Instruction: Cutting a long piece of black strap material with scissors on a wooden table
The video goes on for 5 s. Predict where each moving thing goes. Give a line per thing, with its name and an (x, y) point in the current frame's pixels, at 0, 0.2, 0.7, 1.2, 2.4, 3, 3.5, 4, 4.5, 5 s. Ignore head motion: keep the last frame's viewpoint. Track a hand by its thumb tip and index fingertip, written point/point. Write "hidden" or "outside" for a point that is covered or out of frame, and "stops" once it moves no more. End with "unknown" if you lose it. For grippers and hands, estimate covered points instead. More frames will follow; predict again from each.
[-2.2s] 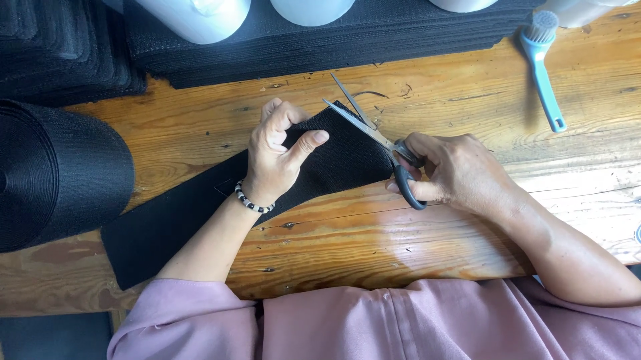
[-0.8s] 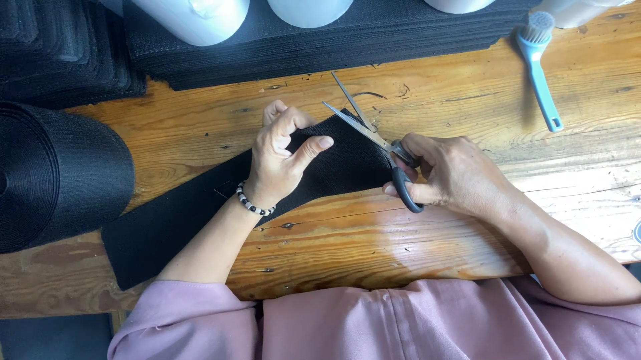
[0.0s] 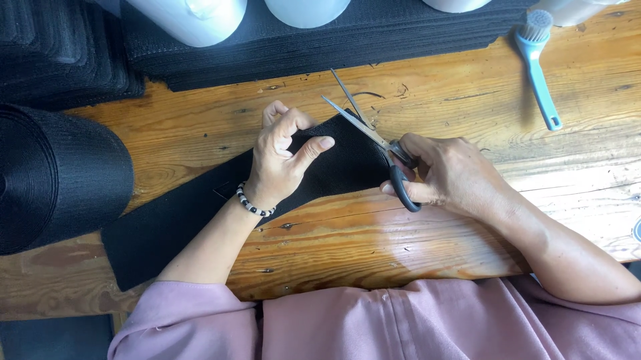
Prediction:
right hand: (388, 192)/(409, 173) (386, 188)/(407, 172) (382, 187)/(408, 170) (384, 183)/(412, 170) (381, 185)/(411, 176) (380, 184)/(411, 175) (382, 179)/(411, 173) stops

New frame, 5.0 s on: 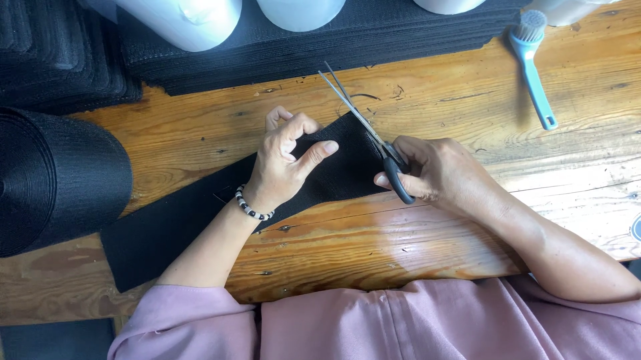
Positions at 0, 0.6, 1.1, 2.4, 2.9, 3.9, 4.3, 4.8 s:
black-handled scissors: (378, 139) (377, 140) (378, 139) (388, 126) (411, 108) (384, 118) (383, 113) (379, 108)
long black strap piece with logo: (245, 200) (245, 201) (246, 201) (248, 200) (248, 199) (264, 214) (267, 211) (271, 217)
left hand: (332, 145)/(318, 144) (333, 147)/(319, 144) (332, 146)/(318, 143) (333, 142)/(318, 136) (321, 132)/(311, 126) (332, 128)/(325, 126) (332, 124)/(325, 123) (325, 130)/(310, 126)
right hand: (378, 180)/(405, 176) (376, 180)/(405, 178) (380, 178)/(408, 174) (385, 162)/(406, 164) (394, 140)/(405, 147) (392, 149)/(407, 144) (390, 144)/(404, 138) (384, 139)/(398, 135)

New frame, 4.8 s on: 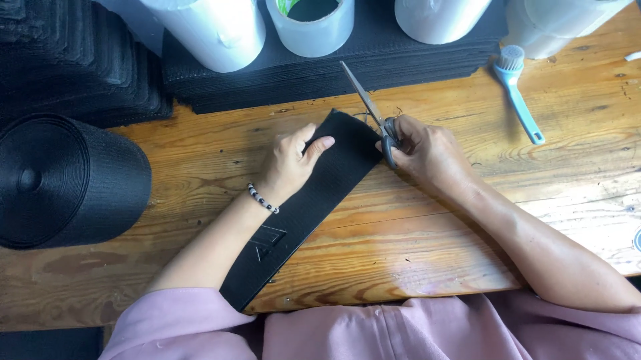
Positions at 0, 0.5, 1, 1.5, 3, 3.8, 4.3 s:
black-handled scissors: (379, 122) (389, 119) (378, 138) (375, 140) (373, 141) (388, 121) (381, 127)
long black strap piece with logo: (278, 220) (275, 215) (273, 216) (271, 217) (272, 217) (246, 199) (247, 208)
left hand: (330, 139)/(316, 137) (304, 125)/(301, 123) (296, 120)/(299, 119) (296, 120)/(299, 118) (299, 120)/(299, 126) (341, 130)/(334, 123) (332, 135)/(331, 135)
right hand: (384, 149)/(397, 145) (383, 153)/(389, 158) (374, 170)/(385, 175) (374, 174)/(383, 175) (372, 171)/(383, 175) (375, 150)/(386, 144) (371, 162)/(379, 159)

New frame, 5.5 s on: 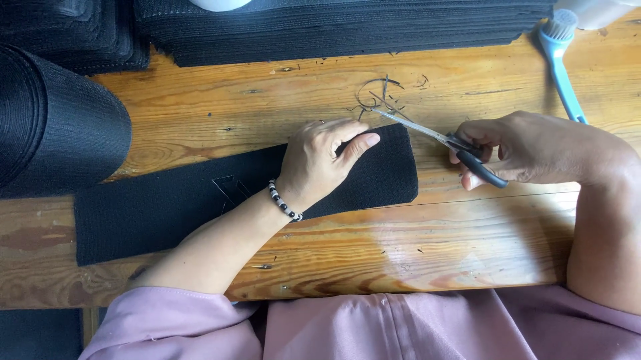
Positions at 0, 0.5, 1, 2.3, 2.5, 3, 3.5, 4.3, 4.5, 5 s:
black-handled scissors: (444, 140) (435, 140) (430, 140) (439, 133) (445, 128) (401, 113) (407, 102) (465, 52) (451, 77) (433, 88)
long black strap piece with logo: (247, 195) (249, 193) (248, 193) (249, 193) (250, 193) (250, 192) (272, 196) (297, 205) (295, 209) (295, 201)
left hand: (375, 137)/(368, 134) (375, 138)/(368, 134) (375, 137)/(368, 133) (374, 137)/(369, 133) (374, 136)/(367, 135) (369, 126)/(362, 119) (379, 114)/(375, 116) (359, 110)/(338, 126) (352, 104)/(334, 121) (331, 100)/(314, 125)
right hand: (474, 172)/(458, 170) (456, 187)/(478, 170) (444, 191)/(476, 166) (459, 161)/(465, 174) (472, 164)/(467, 171) (403, 162)/(418, 160) (423, 148)/(434, 141) (436, 104)/(443, 100) (433, 123)/(432, 122) (418, 131)/(418, 130)

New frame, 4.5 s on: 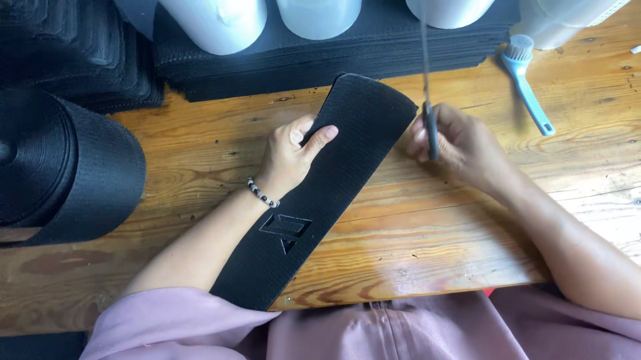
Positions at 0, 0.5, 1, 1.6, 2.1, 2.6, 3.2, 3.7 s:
black-handled scissors: (427, 92) (411, 102) (410, 112) (410, 112) (409, 111) (409, 112) (415, 112) (410, 115)
left hand: (340, 119)/(327, 135) (322, 117)/(310, 139) (321, 116)/(299, 142) (318, 122)/(307, 138) (320, 118)/(301, 143) (320, 119)/(303, 141) (320, 118)/(301, 141) (318, 123)/(318, 124)
right hand: (415, 133)/(415, 133) (402, 140)/(403, 140) (402, 153)/(407, 147) (403, 153)/(414, 151) (401, 154)/(413, 150) (399, 154)/(410, 150) (403, 150)/(410, 154) (406, 154)/(408, 156)

